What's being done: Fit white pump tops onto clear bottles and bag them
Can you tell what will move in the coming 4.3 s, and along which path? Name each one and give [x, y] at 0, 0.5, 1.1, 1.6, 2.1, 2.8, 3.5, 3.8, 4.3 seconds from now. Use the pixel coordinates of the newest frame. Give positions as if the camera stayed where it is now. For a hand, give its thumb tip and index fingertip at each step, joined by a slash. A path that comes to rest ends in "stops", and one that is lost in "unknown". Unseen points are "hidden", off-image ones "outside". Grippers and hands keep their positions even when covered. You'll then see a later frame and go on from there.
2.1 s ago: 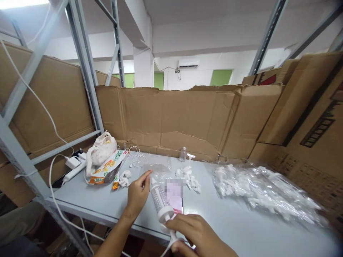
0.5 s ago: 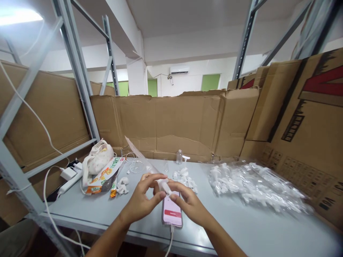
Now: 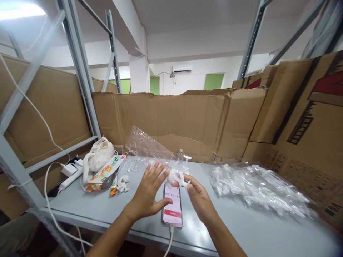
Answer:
clear ribbed bottle with white pump top: [174, 177] [181, 178] [175, 180] [163, 213] [177, 208] [176, 191] [189, 180] [188, 180] [186, 181]
clear plastic bag with white label: [150, 151] [153, 151] [163, 164] [167, 206] [188, 209] [183, 172] [189, 164] [190, 163] [189, 169]
left hand: [170, 198]/[170, 172] [172, 190]/[179, 176] [165, 177]/[173, 162] [176, 185]/[175, 187] [178, 190]/[177, 194] [169, 160]/[169, 158] [186, 170]/[189, 164] [180, 168]/[186, 164] [176, 170]/[185, 169]
right hand: [188, 184]/[177, 177] [187, 184]/[178, 175] [190, 189]/[179, 183] [186, 212]/[172, 214] [188, 210]/[178, 206] [183, 189]/[183, 171] [192, 172]/[191, 161] [193, 175]/[189, 163] [192, 177]/[187, 167]

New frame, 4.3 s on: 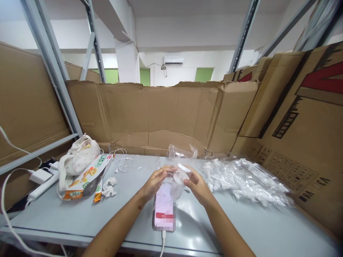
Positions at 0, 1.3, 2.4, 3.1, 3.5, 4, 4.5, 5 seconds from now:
clear ribbed bottle with white pump top: [178, 183] [180, 187] [203, 175] [200, 173] [205, 182] [192, 186] [181, 190] [180, 192]
clear plastic bag with white label: [181, 170] [184, 165] [210, 158] [202, 158] [197, 164] [189, 191] [184, 192] [183, 195]
bunch of white pump nozzles: hidden hidden [179, 176] [179, 175] [179, 174] [156, 180] stops
left hand: [168, 172]/[177, 170] [169, 169]/[175, 160] [188, 189]/[188, 185] unknown
right hand: [185, 179]/[180, 166] [187, 184]/[178, 167] [215, 165]/[209, 159] [205, 167]/[202, 159] [206, 178]/[200, 165] unknown

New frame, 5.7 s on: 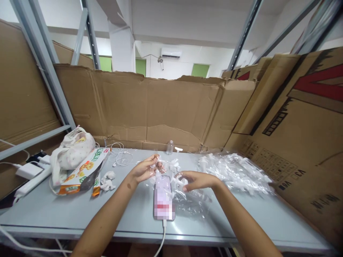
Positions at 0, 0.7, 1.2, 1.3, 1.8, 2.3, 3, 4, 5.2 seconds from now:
clear ribbed bottle with white pump top: [180, 186] [178, 185] [182, 179] [183, 180] [180, 184] [180, 183] [179, 182] [185, 177] [181, 174]
clear plastic bag with white label: [183, 190] [180, 187] [181, 180] [182, 182] [184, 187] [183, 188] [183, 187] [185, 182] [182, 180]
bunch of white pump nozzles: [159, 171] [173, 197] [188, 197] [191, 199] [194, 201] [192, 201] [189, 201] [193, 196] [186, 195]
left hand: [159, 160]/[158, 159] [154, 156]/[153, 154] [148, 151]/[150, 149] [150, 154]/[152, 153] [157, 164]/[164, 168] [154, 154]/[162, 162] [153, 158]/[161, 161] [135, 188]/[135, 185] [159, 156]/[161, 156]
right hand: [184, 191]/[176, 183] [184, 192]/[173, 182] [186, 184]/[177, 174] [186, 184]/[177, 175] [184, 189]/[175, 179] unknown

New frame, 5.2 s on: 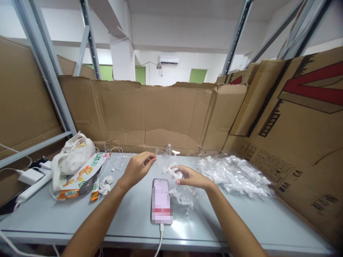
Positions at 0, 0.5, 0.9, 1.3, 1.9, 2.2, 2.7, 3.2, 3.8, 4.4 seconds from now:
clear ribbed bottle with white pump top: [177, 177] [192, 169] [195, 172] [195, 173] [193, 174] [192, 175] [186, 180] [186, 180] [187, 177] [187, 170]
clear plastic bag with white label: [177, 182] [184, 167] [187, 165] [186, 167] [184, 169] [183, 171] [183, 180] [184, 181] [181, 173] [184, 158]
bunch of white pump nozzles: [182, 198] [188, 186] [188, 186] [188, 186] [187, 188] [187, 190] [189, 200] [189, 201] [182, 191] [183, 180]
small white pump nozzle: hidden [165, 170] [167, 169] [163, 170] [161, 170] [160, 164] [163, 157] [165, 159] hidden hidden
left hand: [155, 159]/[156, 159] [149, 150]/[150, 141] [166, 172]/[168, 169] [160, 171]/[165, 170] [160, 170]/[162, 170] [160, 163]/[160, 162] [162, 156]/[161, 155] [164, 158]/[164, 157] [161, 150]/[160, 155] [173, 164]/[170, 156]
right hand: [176, 182]/[170, 171] [189, 170]/[185, 160] [193, 168]/[188, 159] [191, 168]/[187, 160] [190, 169]/[185, 161] [189, 172]/[183, 163] [186, 180]/[178, 172] [186, 181]/[178, 173] [188, 175]/[182, 163] [183, 166]/[186, 156]

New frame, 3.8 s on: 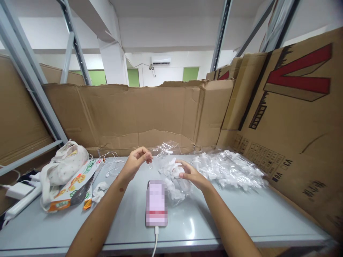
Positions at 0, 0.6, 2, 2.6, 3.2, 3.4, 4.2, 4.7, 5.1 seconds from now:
clear ribbed bottle with white pump top: [180, 176] [178, 169] [147, 208] [152, 211] [156, 203] [154, 212] [152, 193] [175, 174] [225, 166]
clear plastic bag with white label: [171, 173] [174, 158] [159, 197] [163, 200] [163, 199] [165, 208] [161, 185] [174, 164] [223, 164]
bunch of white pump nozzles: [175, 191] [173, 181] [161, 228] [170, 226] [172, 215] [175, 226] [164, 204] [185, 185] hidden
left hand: [149, 153]/[149, 158] [161, 166]/[159, 157] [139, 167]/[146, 170] [141, 172]/[148, 174] [149, 183]/[152, 163] [156, 190]/[156, 192] [147, 164]/[146, 168] [144, 161]/[143, 152] [146, 169]/[147, 166]
right hand: [179, 174]/[174, 163] [174, 166]/[177, 156] [184, 168]/[176, 167] [195, 171]/[183, 174] [179, 180]/[167, 180] [169, 193]/[154, 194] [180, 182]/[177, 165] [188, 168]/[185, 169] [232, 149]/[228, 150]

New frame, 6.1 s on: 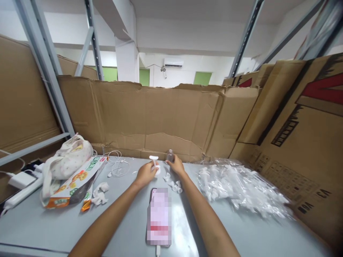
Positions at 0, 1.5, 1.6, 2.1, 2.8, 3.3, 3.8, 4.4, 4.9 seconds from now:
clear ribbed bottle: [170, 156] [177, 185] [173, 185] [172, 187] [170, 190] [173, 187] [171, 184] stops
clear plastic bag with white label: [153, 161] [148, 167] stops
white pump top: [158, 171] [155, 179] [155, 178] [158, 184] [157, 184] [159, 182] [157, 183] [156, 183] [154, 183]
left hand: [157, 168]/[158, 166] [159, 181]/[159, 178] [158, 182]/[159, 177] [160, 184]/[160, 185] [157, 181]/[160, 187] [159, 185]/[162, 180] [160, 186]/[162, 175] [160, 186]/[164, 178] [159, 185]/[159, 179]
right hand: [168, 162]/[170, 156] [175, 183]/[178, 173] [174, 184]/[177, 174] [174, 190]/[174, 178] [176, 175]/[176, 180] [174, 184]/[173, 175] [173, 183]/[173, 172] [175, 184]/[174, 171] [172, 182]/[175, 170]

